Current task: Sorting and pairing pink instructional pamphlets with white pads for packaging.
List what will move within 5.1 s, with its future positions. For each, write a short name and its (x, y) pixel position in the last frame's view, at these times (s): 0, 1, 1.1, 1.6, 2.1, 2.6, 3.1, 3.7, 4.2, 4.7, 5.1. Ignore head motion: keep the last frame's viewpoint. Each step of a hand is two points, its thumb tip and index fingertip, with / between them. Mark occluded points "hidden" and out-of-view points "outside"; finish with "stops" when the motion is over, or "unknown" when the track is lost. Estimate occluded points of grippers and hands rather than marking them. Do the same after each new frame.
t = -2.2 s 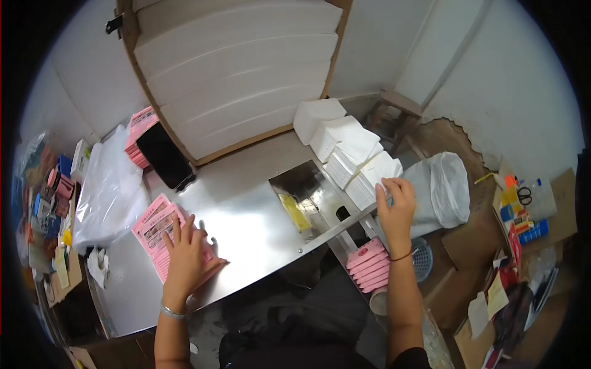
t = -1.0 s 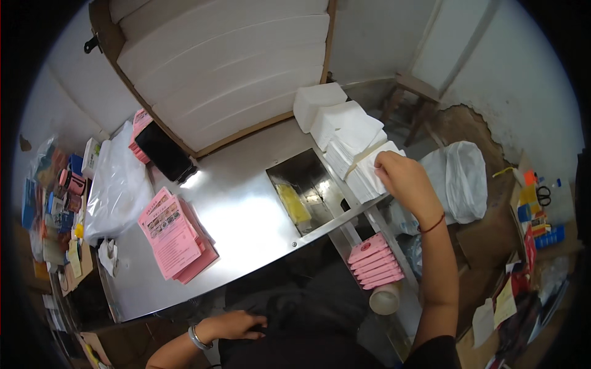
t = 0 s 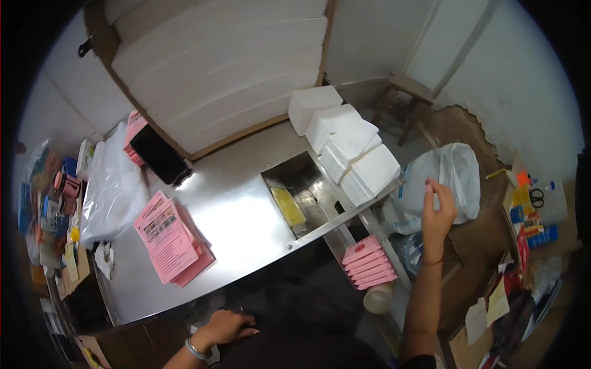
pink printed sleeve: (166, 241) (166, 241) (166, 241) (166, 241) (166, 241) (168, 238) (169, 234) (269, 236) (268, 237) (266, 227) (272, 237)
bunch of white pads: hidden hidden hidden hidden hidden hidden (372, 172) (370, 171) (276, 253) hidden hidden
left hand: (257, 335)/(251, 325) (232, 339)/(230, 336) (236, 342)/(233, 339) (227, 348)/(223, 346) (236, 328)/(240, 322) (197, 272)/(176, 230) (171, 248)/(160, 234) (286, 253)/(269, 242) (264, 260)/(260, 240) (283, 242)/(272, 220) (272, 251)/(266, 242)
right hand: (427, 186)/(429, 178) (382, 350)/(388, 346) (376, 352)/(383, 350) (365, 347)/(371, 348) (357, 319)/(357, 315) (350, 189)/(366, 169) (361, 189)/(364, 181) (359, 191)/(360, 177) (282, 253)/(272, 245) (352, 190)/(358, 177) (357, 190)/(359, 176)

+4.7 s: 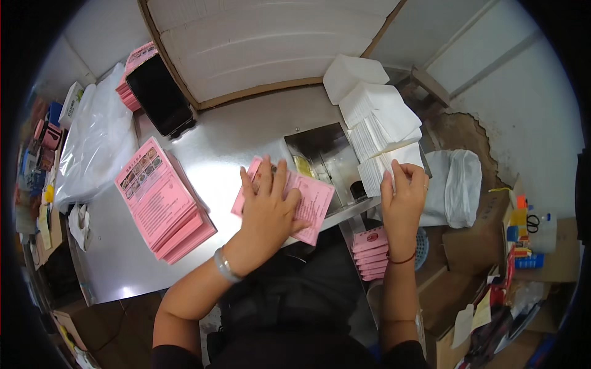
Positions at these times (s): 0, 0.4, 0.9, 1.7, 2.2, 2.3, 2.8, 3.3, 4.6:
pink printed sleeve: (284, 200) (291, 213) (301, 211) (371, 227) stops
pink printed sleeve: (155, 191) (155, 191) (155, 191) (154, 189) (265, 199) (295, 208) (295, 210) (296, 211) (301, 213)
bunch of white pads: (404, 161) (408, 160) (291, 245) hidden hidden hidden hidden hidden hidden
left hand: (298, 219)/(290, 193) (285, 228)/(280, 217) (274, 235)/(283, 208) (163, 205)/(150, 178) (258, 216)/(247, 207) (291, 230)/(285, 219) (290, 230)/(284, 217) (287, 237)/(285, 218) (283, 229)/(280, 207)
right hand: (388, 176)/(396, 163) (393, 177)/(398, 163) (308, 243)/(298, 229) (357, 184)/(357, 171) (392, 180)/(396, 168) (394, 181)/(398, 166) (394, 180)/(397, 167) (394, 185)/(399, 166) (394, 182)/(399, 162)

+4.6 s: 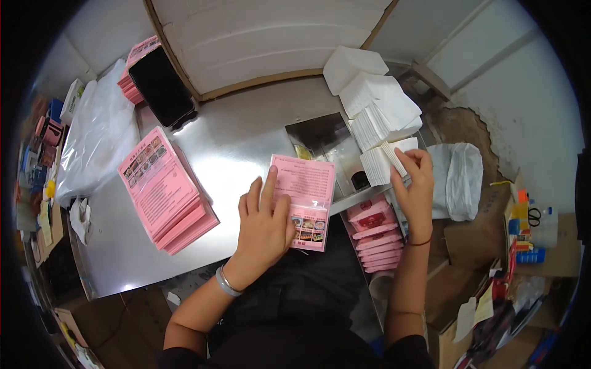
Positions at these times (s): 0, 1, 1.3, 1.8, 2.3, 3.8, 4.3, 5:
pink printed sleeve: (301, 202) (347, 166) (347, 166) (347, 166) (347, 166) hidden hidden hidden
pink printed sleeve: (157, 183) (228, 175) (294, 200) (281, 192) (285, 194) (369, 214) hidden hidden
pink printed sleeve: hidden (152, 184) (152, 184) (152, 184) (152, 184) (290, 200) (292, 200) (287, 189)
bunch of white pads: hidden (398, 156) (398, 158) (288, 192) hidden hidden hidden hidden
bunch of white pads: hidden hidden hidden hidden hidden (418, 170) (397, 163) (284, 193)
left hand: (282, 218)/(280, 196) (224, 193)/(213, 188) (296, 230)/(291, 206) (279, 225)/(284, 212) (290, 229)/(278, 198) (276, 227)/(265, 205) (278, 225)/(267, 200) (279, 228)/(273, 207)
right hand: (394, 170)/(398, 150) (382, 165)/(387, 154) (391, 173)/(394, 155) (322, 195)/(317, 179) (388, 173)/(391, 154) (405, 189)/(413, 163) (383, 173)/(387, 163) (291, 199)/(281, 189)

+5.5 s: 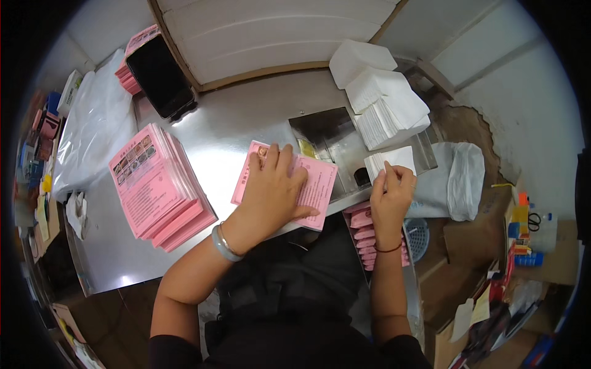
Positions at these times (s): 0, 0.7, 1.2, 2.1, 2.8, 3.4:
pink printed sleeve: (286, 184) (308, 161) (351, 160) (351, 160) hidden hidden
pink printed sleeve: (145, 182) (145, 182) (236, 177) (297, 197) (285, 193) (285, 186)
bunch of white pads: hidden (406, 106) (406, 106) (414, 105) (301, 211) hidden
left hand: (308, 207)/(298, 174) (315, 229)/(334, 192) (247, 202)/(231, 188) (279, 221)/(271, 202) (270, 224)/(270, 199) (296, 207)/(294, 177)
right hand: (379, 174)/(386, 161) (310, 179)/(306, 172) (377, 174)/(384, 161) (397, 115)/(404, 100) (324, 219)/(312, 202) (392, 121)/(396, 113)

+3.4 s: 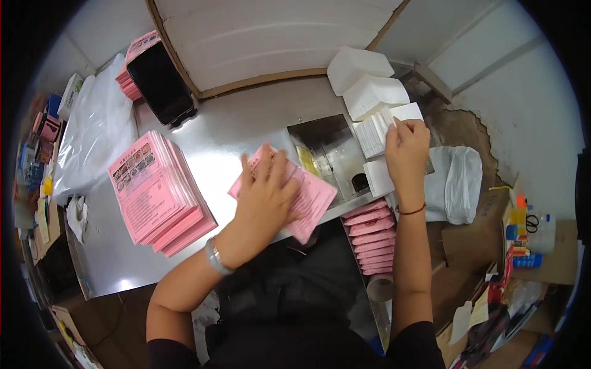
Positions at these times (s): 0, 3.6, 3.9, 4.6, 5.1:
pink printed sleeve: (144, 186) (284, 187) (274, 185) (302, 201) (344, 165)
bunch of white pads: hidden (411, 144) (412, 142) (308, 211) hidden
left hand: (294, 212)/(293, 183) (276, 219)/(279, 207) (297, 199)/(292, 175) (287, 221)/(305, 189) (201, 214)/(193, 169)
right hand: (389, 127)/(393, 119) (313, 188)/(303, 175) (399, 159)/(402, 146) (309, 215)/(300, 200) (398, 152)/(403, 141)

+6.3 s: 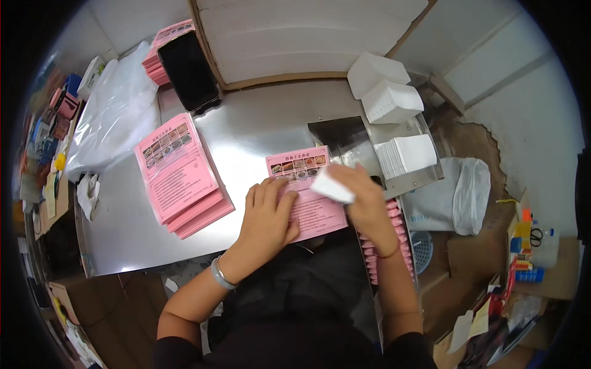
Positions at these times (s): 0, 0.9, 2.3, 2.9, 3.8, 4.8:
pink printed sleeve: (307, 194) (306, 189) (365, 166) hidden hidden hidden
pink printed sleeve: (175, 167) (175, 167) (252, 172) (295, 177) (318, 190) (364, 168)
pink printed sleeve: hidden hidden (175, 168) (175, 168) (175, 168) (312, 196)
bunch of white pads: hidden hidden (414, 154) (295, 195) hidden hidden
bunch of white pads: hidden hidden hidden (414, 163) (313, 226) hidden
left hand: (291, 221)/(293, 196) (316, 209)/(310, 174) (259, 186)/(246, 178) (296, 225)/(301, 207) (290, 212)/(300, 189) (307, 216)/(307, 199)
right hand: (340, 191)/(328, 170) (404, 159)/(406, 150) (398, 164)/(403, 152) (319, 194)/(310, 180) (336, 225)/(324, 208) (400, 176)/(405, 158)

